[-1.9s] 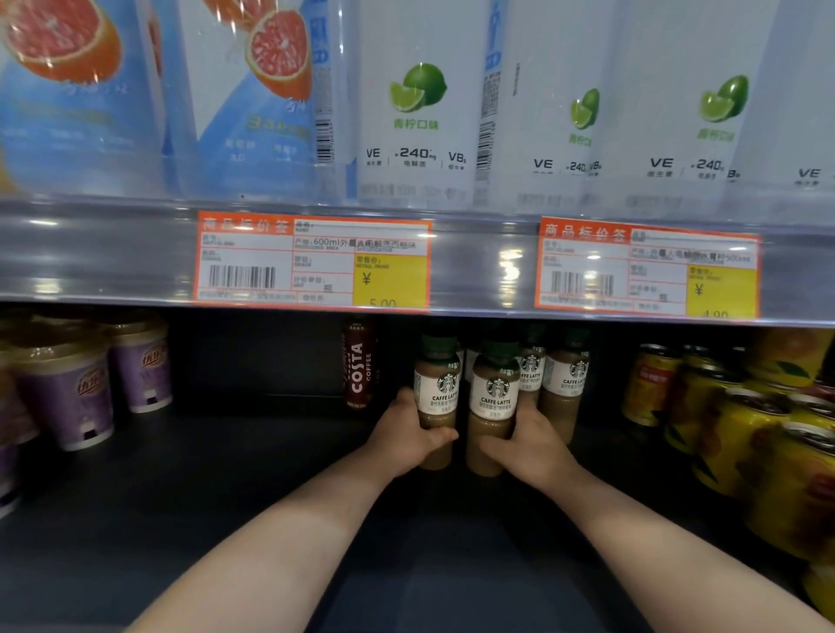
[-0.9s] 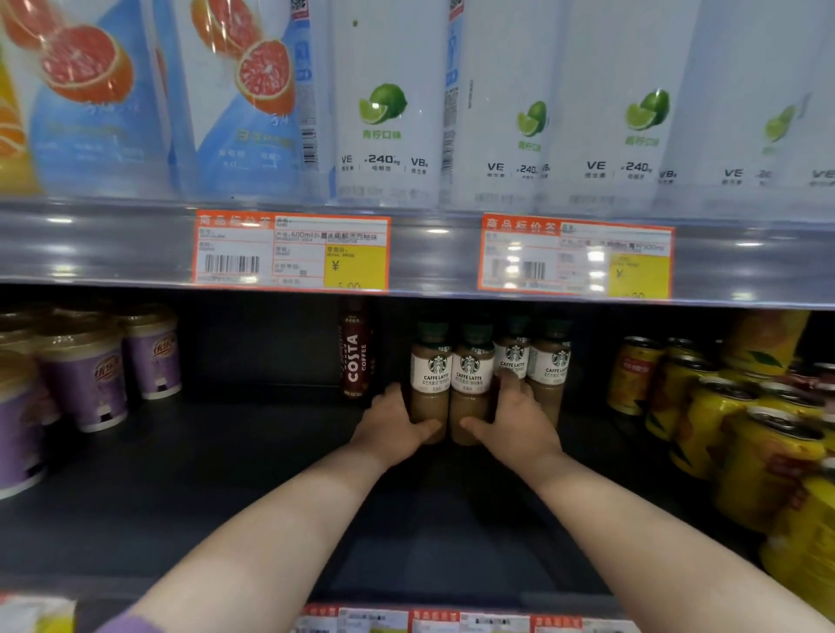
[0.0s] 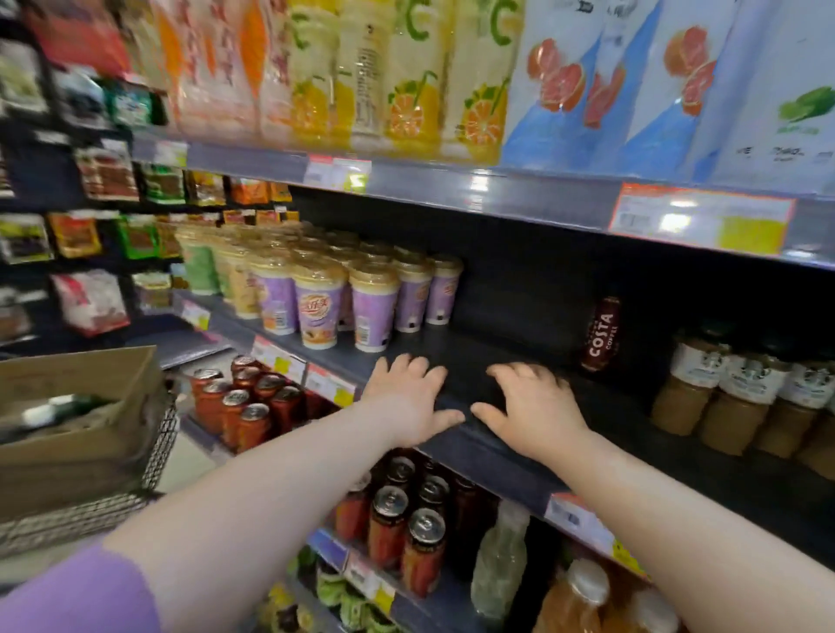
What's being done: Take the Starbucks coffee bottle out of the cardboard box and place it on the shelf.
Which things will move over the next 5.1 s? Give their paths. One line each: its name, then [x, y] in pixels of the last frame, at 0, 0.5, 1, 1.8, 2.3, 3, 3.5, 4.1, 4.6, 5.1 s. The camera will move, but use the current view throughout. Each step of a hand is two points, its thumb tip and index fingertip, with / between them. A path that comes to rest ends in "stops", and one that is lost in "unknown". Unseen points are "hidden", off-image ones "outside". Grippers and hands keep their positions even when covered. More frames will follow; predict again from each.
Starbucks coffee bottle: hidden hidden hidden outside outside outside outside outside outside [5, 405]
left hand: [463, 408]/[442, 361] outside outside outside outside outside outside outside outside outside
right hand: [468, 397]/[484, 360] [29, 458]/[77, 419] outside outside outside outside outside/[5, 464] outside outside/[1, 384] [1, 392]/[33, 389]

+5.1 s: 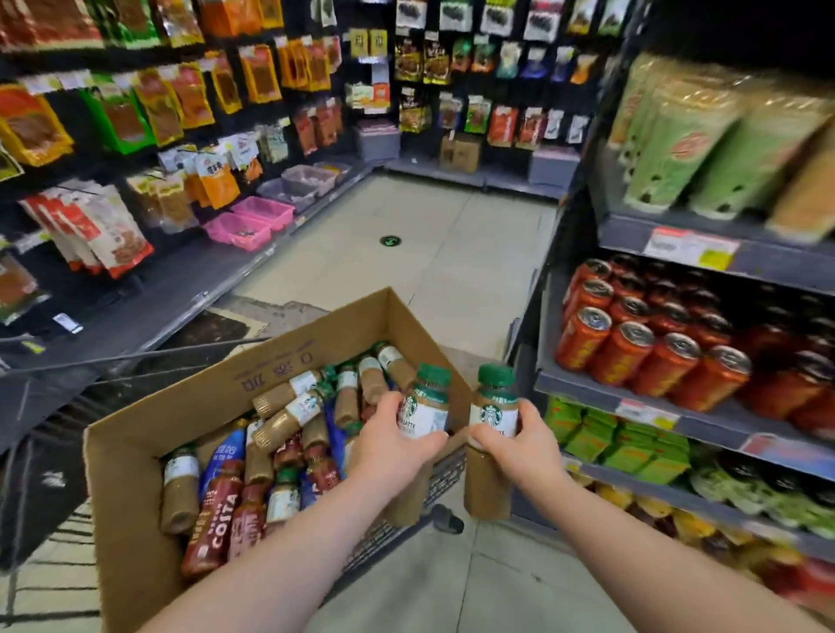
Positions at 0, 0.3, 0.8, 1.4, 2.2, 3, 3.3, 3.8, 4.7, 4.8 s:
Starbucks coffee bottle: [416, 441] [634, 539] outside outside outside outside outside outside outside outside
Starbucks coffee bottle: [491, 441] [760, 587] outside outside outside outside outside outside outside outside
left hand: [444, 429]/[413, 396] [670, 535]/[632, 496] outside outside outside outside outside outside outside outside
right hand: [469, 424]/[493, 405] [726, 547]/[757, 541] outside outside outside outside outside outside outside outside

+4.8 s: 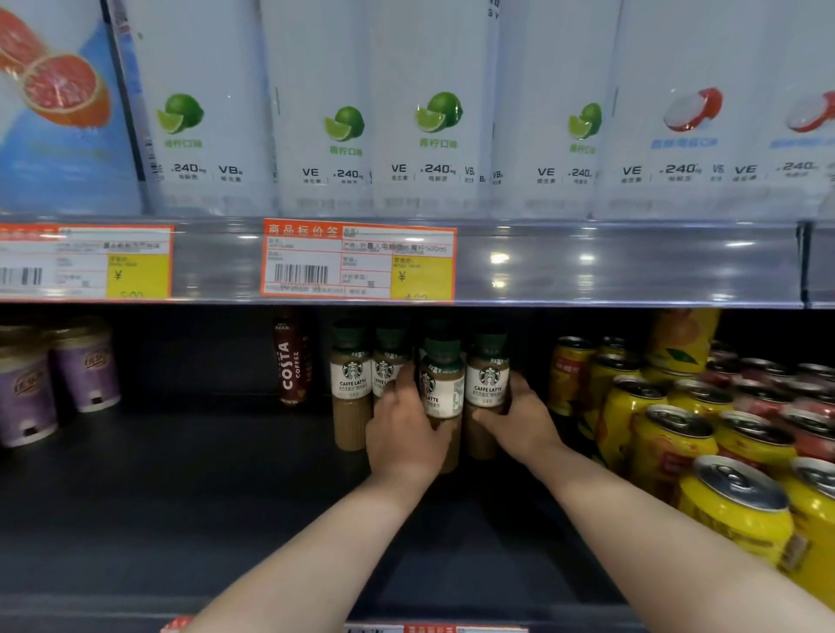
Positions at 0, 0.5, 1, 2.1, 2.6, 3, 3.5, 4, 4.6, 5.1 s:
left hand: [452, 413]/[410, 357] [439, 394]/[439, 318] [448, 386]/[441, 314] [219, 554]/[174, 462] outside unknown
right hand: [475, 411]/[495, 369] [475, 411]/[494, 372] [471, 409]/[492, 378] [227, 539]/[232, 457] outside unknown

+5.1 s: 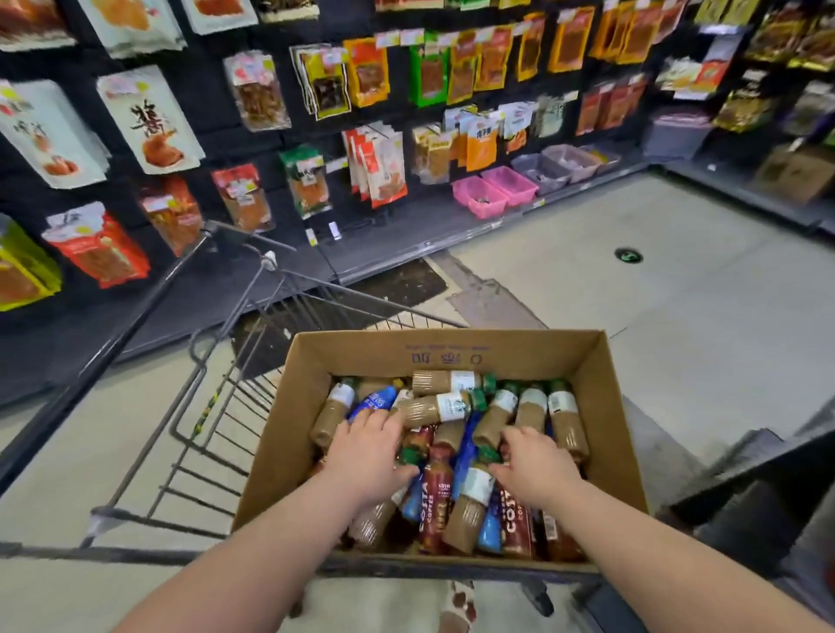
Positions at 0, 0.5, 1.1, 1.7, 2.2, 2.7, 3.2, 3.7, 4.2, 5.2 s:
Starbucks coffee bottle: [441, 407] [441, 407] [449, 405] [435, 418] [427, 390] [475, 414] outside hidden hidden hidden
Starbucks coffee bottle: [471, 500] [471, 500] [467, 492] [462, 495] [469, 447] [533, 480] outside hidden hidden hidden
left hand: [420, 461]/[401, 405] [420, 415]/[406, 378] [449, 420]/[443, 380] [440, 431]/[429, 403] [436, 405]/[426, 385] [493, 427]/[484, 401] outside unknown
right hand: [485, 461]/[499, 430] [470, 452]/[483, 442] [451, 482]/[495, 467] [448, 475]/[481, 470] [456, 427]/[488, 422] [518, 448]/[565, 452] outside unknown

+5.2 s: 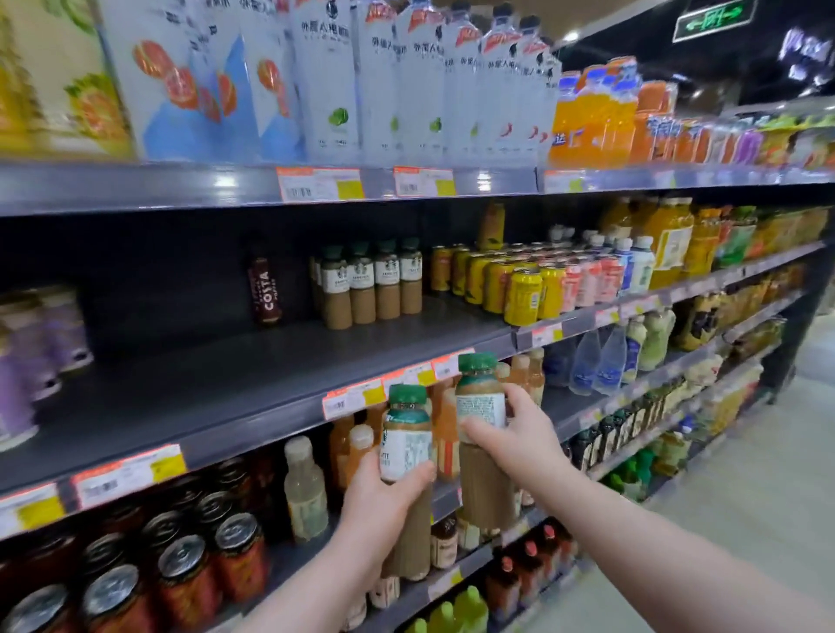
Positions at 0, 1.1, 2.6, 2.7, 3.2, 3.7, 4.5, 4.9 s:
Starbucks coffee bottle: [406, 478] [294, 313] [399, 296] [404, 295] [386, 292] [378, 291] [380, 285] [393, 285]
Starbucks coffee bottle: [484, 440] [363, 301] [351, 291] [351, 291] [345, 298] [345, 298] [349, 294] [355, 286]
left hand: [432, 461]/[412, 446] [297, 307]/[274, 303] [410, 301]/[383, 282] [415, 302]/[388, 283] [363, 304]/[321, 289] [353, 308]/[331, 292] [352, 305]/[317, 292] [329, 321]/[290, 302]
right hand: [461, 417]/[480, 387] [344, 297]/[363, 274] [401, 326]/[381, 302] [397, 330]/[384, 301] [374, 319]/[377, 290] [365, 315]/[374, 293] [371, 302]/[380, 277] [344, 321]/[327, 289]

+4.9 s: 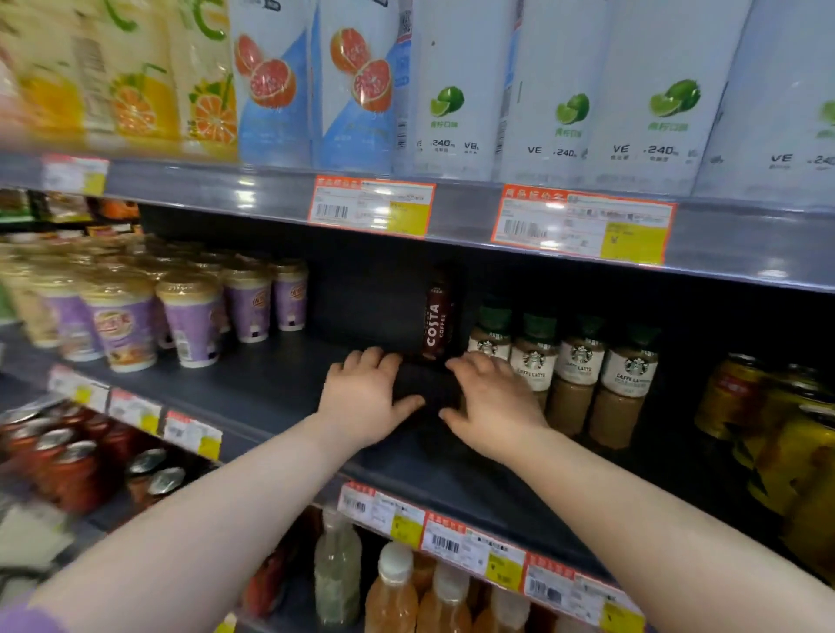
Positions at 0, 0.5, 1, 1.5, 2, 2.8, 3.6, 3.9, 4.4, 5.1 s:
left hand: [422, 391]/[399, 347] [187, 474]/[145, 436] outside outside outside outside outside outside outside outside
right hand: [435, 401]/[444, 350] [217, 464]/[225, 407] outside outside outside outside outside outside outside outside

